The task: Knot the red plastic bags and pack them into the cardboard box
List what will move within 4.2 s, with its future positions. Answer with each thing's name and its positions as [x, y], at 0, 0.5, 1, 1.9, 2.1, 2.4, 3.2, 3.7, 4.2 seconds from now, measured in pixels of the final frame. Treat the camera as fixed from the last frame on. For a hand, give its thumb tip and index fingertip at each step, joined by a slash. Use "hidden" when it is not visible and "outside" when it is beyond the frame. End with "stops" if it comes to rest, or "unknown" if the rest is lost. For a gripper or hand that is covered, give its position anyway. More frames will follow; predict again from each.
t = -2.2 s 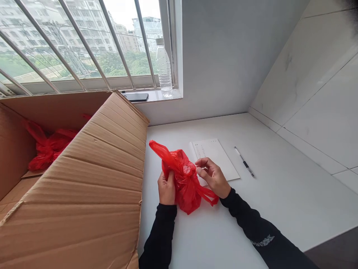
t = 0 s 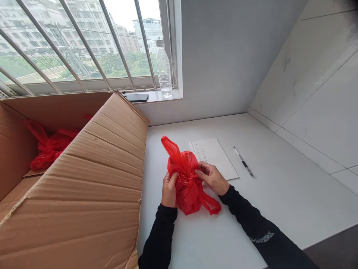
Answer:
left hand: [179, 170]/[181, 169] [187, 173]/[185, 166] [189, 177]/[186, 173] [186, 175]/[183, 172] [184, 174]/[182, 174] [187, 177]/[184, 175] [185, 175]/[183, 175] stops
right hand: [195, 171]/[193, 172] [199, 165]/[194, 162] [195, 173]/[195, 167] [193, 174]/[192, 167] stops

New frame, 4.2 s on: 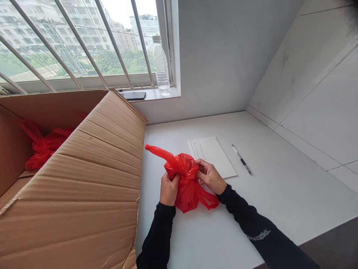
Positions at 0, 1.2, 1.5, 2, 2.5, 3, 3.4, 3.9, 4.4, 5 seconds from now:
knotted red plastic bag: [186, 182] [187, 175] [189, 175] [188, 174] [189, 172] [188, 172] [188, 171] [188, 171] [188, 169] [180, 165]
left hand: [183, 173]/[180, 175] [186, 172]/[181, 162] [184, 172]/[182, 162] [186, 175]/[180, 160] [186, 173]/[179, 161] [184, 171]/[179, 161] [189, 177]/[181, 160] [186, 173]/[178, 158] [187, 173]/[177, 158] [177, 168]/[170, 159]
right hand: [191, 173]/[190, 168] [194, 168]/[192, 158] [195, 167]/[194, 159] [193, 172]/[192, 158] [197, 165]/[195, 156] [194, 170]/[193, 157] [197, 166]/[194, 156] [194, 170]/[194, 155] [196, 167]/[193, 154] [188, 178]/[189, 163]

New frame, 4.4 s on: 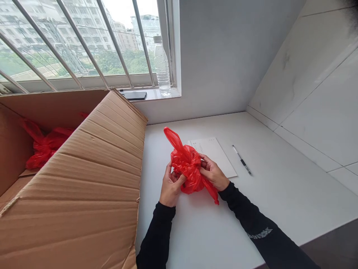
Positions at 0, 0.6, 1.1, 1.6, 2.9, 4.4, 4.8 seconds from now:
knotted red plastic bag: [188, 169] [181, 165] [182, 164] [183, 163] [185, 164] [186, 168] [183, 170]
left hand: [188, 173]/[178, 158] [177, 168]/[170, 159] [182, 170]/[171, 157] [178, 169]/[172, 155] [187, 173]/[172, 155] [188, 172]/[174, 158] [183, 169]/[170, 160]
right hand: [196, 167]/[193, 154] [189, 178]/[189, 163] [190, 177]/[190, 161] [192, 173]/[190, 169] [191, 174]/[194, 169] [194, 171]/[202, 172] [196, 171]/[200, 173]

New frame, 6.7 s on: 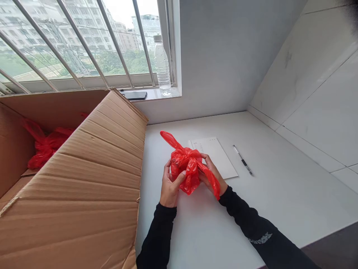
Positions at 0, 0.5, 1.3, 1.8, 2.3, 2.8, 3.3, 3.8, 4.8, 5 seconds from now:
left hand: [186, 172]/[175, 158] [185, 171]/[175, 158] [188, 174]/[174, 157] [176, 175]/[173, 156] [189, 174]/[175, 159] [191, 175]/[177, 159] [186, 172]/[173, 157] [188, 174]/[182, 164] [192, 175]/[186, 168] [197, 178]/[189, 166]
right hand: [193, 172]/[196, 157] [195, 168]/[198, 160] [197, 169]/[194, 163] [195, 168]/[197, 156] [194, 173]/[196, 168] [194, 173]/[196, 168] [207, 158]/[198, 157] [199, 164]/[197, 157] [194, 169]/[192, 159] [198, 163]/[195, 160]

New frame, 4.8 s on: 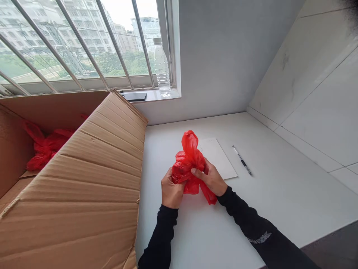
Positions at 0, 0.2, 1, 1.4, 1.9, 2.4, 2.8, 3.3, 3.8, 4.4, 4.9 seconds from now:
knotted red plastic bag: [189, 170] [193, 171] [196, 172] [195, 176] [194, 178] [191, 174] [188, 172] [188, 170] [191, 171] [187, 174] [186, 173]
left hand: [192, 176]/[185, 168] [197, 179]/[188, 167] [186, 173]/[186, 166] [183, 171]/[181, 173] [184, 171]/[180, 162] [189, 173]/[182, 160] [179, 168]/[176, 160] [184, 171]/[174, 159] [181, 170]/[176, 157] [180, 171]/[181, 166] [186, 173]/[178, 162]
right hand: [194, 169]/[192, 159] [198, 164]/[195, 161] [194, 170]/[193, 162] [193, 170]/[190, 164] [194, 168]/[189, 167] [194, 169]/[191, 158] [193, 172]/[192, 155] [204, 159]/[193, 156] [199, 163]/[196, 160] [195, 169]/[192, 160] [195, 171]/[191, 156]

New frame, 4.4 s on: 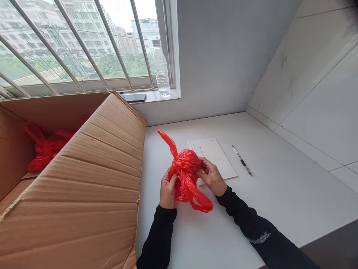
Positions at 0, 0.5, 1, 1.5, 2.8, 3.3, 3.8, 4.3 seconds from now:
knotted red plastic bag: [186, 174] [186, 173] [190, 173] [183, 170] [184, 169] [188, 167] [195, 172] [187, 172]
left hand: [179, 171]/[180, 166] [185, 173]/[178, 162] [188, 175]/[186, 167] [180, 170]/[181, 165] [186, 172]/[177, 162] [193, 176]/[182, 159] [182, 171]/[180, 161] [183, 173]/[175, 160]
right hand: [194, 169]/[192, 160] [195, 171]/[191, 156] [194, 169]/[195, 158] [190, 180]/[193, 153] [193, 172]/[193, 155] [192, 172]/[193, 155] [202, 167]/[201, 161] [192, 172]/[194, 152]

